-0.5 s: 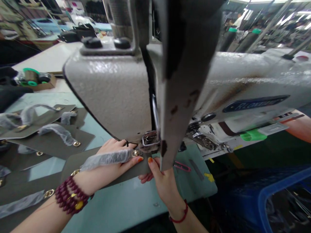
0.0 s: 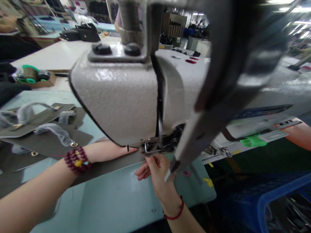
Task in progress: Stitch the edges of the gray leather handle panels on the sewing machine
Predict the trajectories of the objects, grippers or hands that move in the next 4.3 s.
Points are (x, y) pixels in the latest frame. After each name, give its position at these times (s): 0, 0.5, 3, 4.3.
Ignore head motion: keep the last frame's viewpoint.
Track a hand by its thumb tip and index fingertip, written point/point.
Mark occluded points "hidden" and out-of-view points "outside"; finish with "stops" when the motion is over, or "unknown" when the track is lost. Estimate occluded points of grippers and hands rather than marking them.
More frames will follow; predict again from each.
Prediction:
gray leather panel with wrapped handle: (107, 163) (117, 156) (116, 191) (142, 194)
right hand: (147, 150)/(141, 170) (147, 151)/(139, 158) (140, 156)/(141, 170) (147, 159)/(148, 171)

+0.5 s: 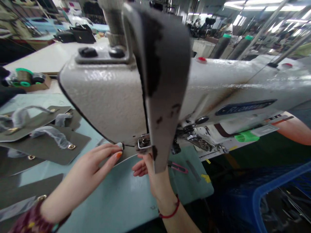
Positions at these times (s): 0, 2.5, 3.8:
gray leather panel with wrapped handle: (114, 155) (114, 190) (140, 191)
right hand: (144, 149)/(136, 157) (137, 154)/(139, 168) (144, 157)/(146, 169)

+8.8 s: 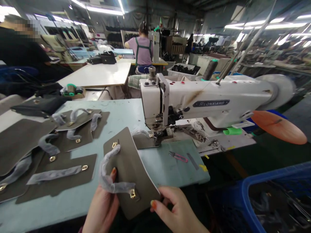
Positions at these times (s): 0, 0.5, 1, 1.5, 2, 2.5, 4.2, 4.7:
gray leather panel with wrapped handle: (127, 172) (127, 169) (134, 162) (138, 132) (144, 136) (146, 138) (146, 136) (141, 133)
left hand: (117, 168)/(118, 159) (120, 171)/(121, 160) (134, 171)/(142, 166) (144, 136)/(144, 136) (151, 127)/(149, 125) (152, 129)/(152, 127) (149, 132)/(146, 130) (150, 133)/(148, 136)
right hand: (153, 202)/(152, 207) (152, 191)/(153, 209) (145, 182)/(144, 197) (152, 148)/(149, 161) (153, 139)/(150, 148) (154, 140)/(151, 149) (154, 137)/(149, 145) (152, 145)/(148, 152)

